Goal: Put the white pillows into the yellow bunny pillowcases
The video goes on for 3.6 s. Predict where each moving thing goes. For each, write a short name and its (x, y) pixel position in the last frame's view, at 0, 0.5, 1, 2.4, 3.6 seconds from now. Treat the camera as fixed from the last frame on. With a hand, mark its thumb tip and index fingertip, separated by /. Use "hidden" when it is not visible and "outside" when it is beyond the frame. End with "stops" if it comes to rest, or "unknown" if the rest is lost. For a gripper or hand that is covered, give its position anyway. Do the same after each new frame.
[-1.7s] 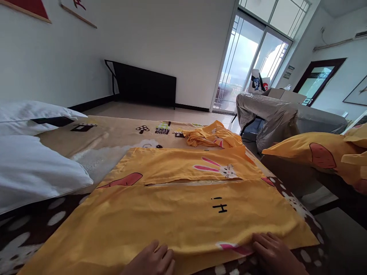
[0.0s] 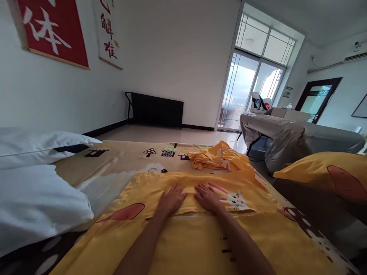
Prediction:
left hand: (186, 192)/(184, 186) (150, 183)/(149, 175) (151, 183)/(149, 175) (166, 187)/(168, 180) (185, 198)/(188, 190)
right hand: (196, 192)/(195, 186) (239, 178)/(239, 172) unknown

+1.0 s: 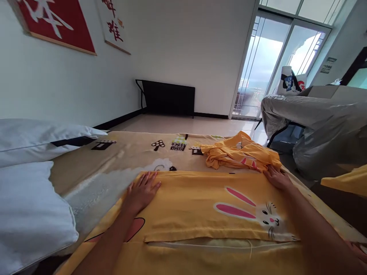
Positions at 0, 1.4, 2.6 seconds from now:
left hand: (157, 185)/(155, 174) (174, 194)/(177, 182) (198, 214)/(202, 199)

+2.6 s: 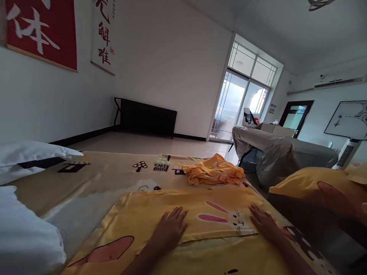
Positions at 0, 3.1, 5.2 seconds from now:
white pillow with dark corner label: (20, 237) hidden (227, 219)
right hand: (252, 216)/(247, 208) outside/(266, 255) (264, 218)/(284, 184)

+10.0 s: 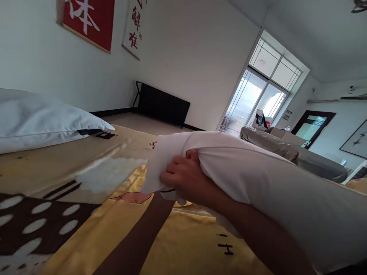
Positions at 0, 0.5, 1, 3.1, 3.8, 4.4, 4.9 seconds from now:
white pillow with dark corner label: (261, 187) (237, 197) (234, 196) (227, 169) (239, 190) (267, 191) (250, 204)
left hand: (182, 168)/(184, 173) (192, 172)/(195, 177) (190, 180)/(186, 156) (165, 171)/(167, 175) (193, 165)/(192, 169) (207, 187)/(203, 166) (186, 204)/(189, 201)
right hand: (173, 175)/(172, 185) (205, 173)/(205, 175) unknown

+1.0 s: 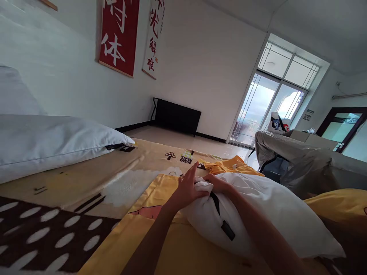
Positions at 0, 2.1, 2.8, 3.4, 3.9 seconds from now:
white pillow with dark corner label: (258, 215) (246, 180) (263, 209) (302, 215) (281, 230)
left hand: (206, 195)/(201, 168) (181, 183)/(182, 187) (208, 178)/(207, 182) (225, 205)/(219, 179) (203, 221)/(206, 217)

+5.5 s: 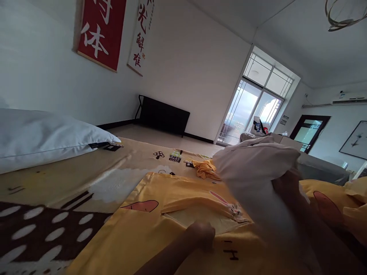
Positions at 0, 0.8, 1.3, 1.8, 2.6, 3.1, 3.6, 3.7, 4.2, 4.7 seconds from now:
white pillow with dark corner label: (264, 191) (258, 216) (257, 213) (254, 214) (252, 218) (252, 219) (252, 219) (252, 219) (252, 219) (252, 216)
yellow bunny pillowcase: (183, 229) (182, 235) (181, 241) (178, 256) outside outside outside outside outside (181, 264)
right hand: (272, 171)/(279, 182) (209, 199)/(214, 200) (207, 202)/(214, 202) (206, 211)/(213, 209) (208, 228)/(211, 226) (206, 232)/(209, 228) (206, 231)/(210, 229) (206, 231)/(209, 229) (205, 231)/(210, 227) (206, 214)/(212, 211)

